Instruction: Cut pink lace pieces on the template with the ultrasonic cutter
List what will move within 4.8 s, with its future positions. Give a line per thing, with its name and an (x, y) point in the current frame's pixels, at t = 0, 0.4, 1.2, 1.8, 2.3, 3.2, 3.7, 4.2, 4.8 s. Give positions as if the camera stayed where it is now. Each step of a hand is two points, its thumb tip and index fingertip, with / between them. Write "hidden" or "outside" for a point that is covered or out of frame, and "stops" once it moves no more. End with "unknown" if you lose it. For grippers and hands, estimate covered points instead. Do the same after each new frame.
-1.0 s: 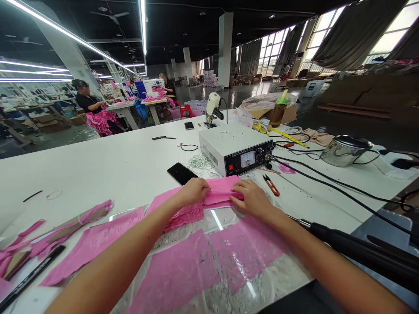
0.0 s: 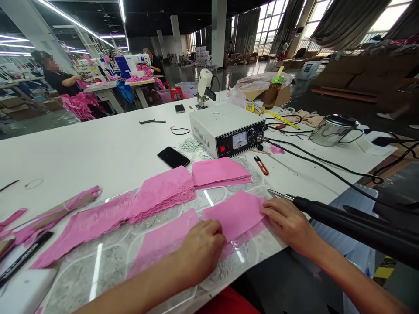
black handheld ultrasonic cutter: (354, 229) (354, 229) (354, 229) (354, 229) (354, 229) (354, 229) (354, 229) (354, 229) (376, 218)
pink sheer fabric piece: (236, 215) (236, 216) (228, 208) (207, 241) (194, 244) (194, 248) (188, 249) (178, 250) (178, 250)
left hand: (220, 242)/(222, 252) (221, 241)/(225, 255) (198, 215)/(198, 227) (170, 238)/(184, 241) (159, 258)/(158, 254) (146, 264)/(151, 252) (140, 264)/(148, 250) (139, 268)/(148, 247) (254, 226)/(264, 208)
right hand: (268, 212)/(257, 213) (271, 214)/(259, 211) (249, 209)/(240, 211) (173, 224)/(160, 235) (198, 221)/(199, 226) (186, 220)/(182, 218) (212, 244)/(213, 253) (229, 242)/(225, 247) (318, 204)/(329, 193)

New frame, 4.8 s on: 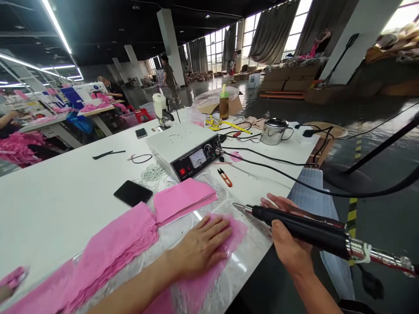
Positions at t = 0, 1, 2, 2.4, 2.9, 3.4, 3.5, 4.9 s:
black handheld ultrasonic cutter: (304, 230) (338, 242) (349, 247) (350, 247) (348, 242) (338, 237) (338, 237) hidden
left hand: (226, 255)/(233, 229) (222, 255)/(232, 237) (226, 255)/(236, 241) (232, 250)/(243, 236) (232, 251)/(243, 238) (234, 251)/(244, 239) (233, 251)/(244, 238) (195, 299)/(203, 283)
right hand: (271, 215)/(279, 200) (313, 224)/(304, 217) (328, 238)/(321, 223) (329, 237)/(318, 223) (329, 232)/(322, 221) (317, 229)/(309, 218) (317, 230)/(308, 218) unknown

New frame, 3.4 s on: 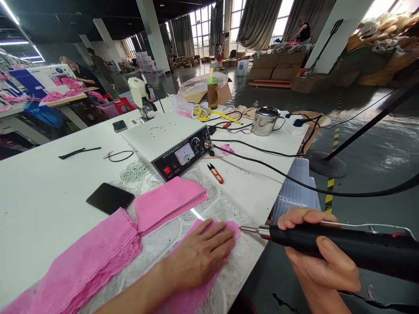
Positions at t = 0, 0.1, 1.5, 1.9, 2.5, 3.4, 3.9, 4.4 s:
black handheld ultrasonic cutter: (346, 248) (345, 247) hidden hidden outside outside hidden hidden
left hand: (227, 257)/(238, 242) (226, 257)/(237, 241) outside/(195, 296) outside/(197, 296) outside/(199, 294) outside outside outside

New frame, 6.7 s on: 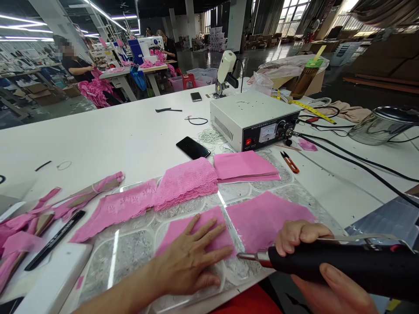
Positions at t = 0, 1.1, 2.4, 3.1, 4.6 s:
black handheld ultrasonic cutter: (343, 265) (326, 262) (226, 262) (171, 299) (150, 310)
left hand: (222, 285)/(233, 250) (220, 290)/(233, 254) (135, 285)/(164, 267) (133, 293)/(158, 289) (135, 293)/(157, 290)
right hand: (327, 262)/(307, 244) (325, 261)/(307, 243) (229, 259)/(223, 241) (166, 302)/(168, 282) (140, 308)/(143, 299)

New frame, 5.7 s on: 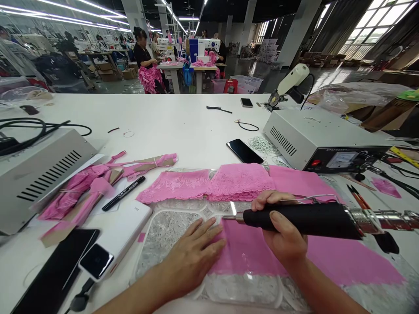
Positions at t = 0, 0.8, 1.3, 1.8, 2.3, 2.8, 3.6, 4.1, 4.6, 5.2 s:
black handheld ultrasonic cutter: (301, 220) (304, 229) (294, 230) (294, 233) (284, 239) (270, 253) (350, 225) (336, 220) (385, 224) (366, 221)
left hand: (215, 252)/(227, 243) (195, 279)/(210, 266) (194, 284)/(208, 274) (192, 287)/(208, 278) (194, 296)/(207, 285) (196, 298)/(207, 286) (213, 253)/(226, 235) (214, 251)/(229, 234) (215, 251)/(231, 234) (213, 251)/(227, 232)
right hand: (273, 210)/(272, 204) (275, 218)/(274, 212) (267, 221)/(265, 214) (268, 223)/(265, 216) (260, 230)/(258, 223) (244, 245)/(242, 240) (310, 211)/(309, 207) (298, 209)/(297, 206) (338, 211)/(338, 206) (326, 209)/(326, 207)

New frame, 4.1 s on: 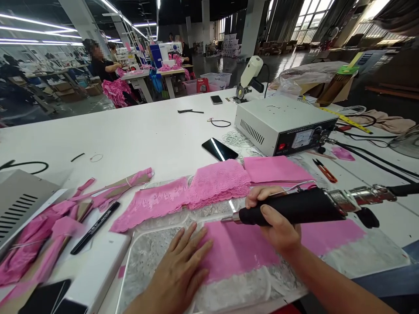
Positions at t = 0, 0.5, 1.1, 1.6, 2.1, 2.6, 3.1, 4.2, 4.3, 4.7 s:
black handheld ultrasonic cutter: (293, 208) (331, 201) (318, 202) (354, 197) (343, 198) (371, 209) (379, 210) (394, 210) (388, 207) (390, 203)
left hand: (202, 264)/(214, 242) (202, 264)/(214, 242) (201, 264)/(212, 240) (204, 264)/(212, 240) (204, 264)/(211, 239) (204, 264)/(211, 238) (203, 264)/(212, 238) (201, 262)/(210, 239) (200, 264)/(209, 240) (256, 265)/(263, 246)
right hand: (262, 204)/(262, 201) (296, 196)/(295, 191) (286, 197)/(286, 194) (316, 192)/(315, 188) (308, 192)/(308, 189) (330, 205)/(326, 199) (338, 207)/(333, 202) (349, 205)/(346, 199) (344, 202)/(342, 196) (346, 198)/(346, 192)

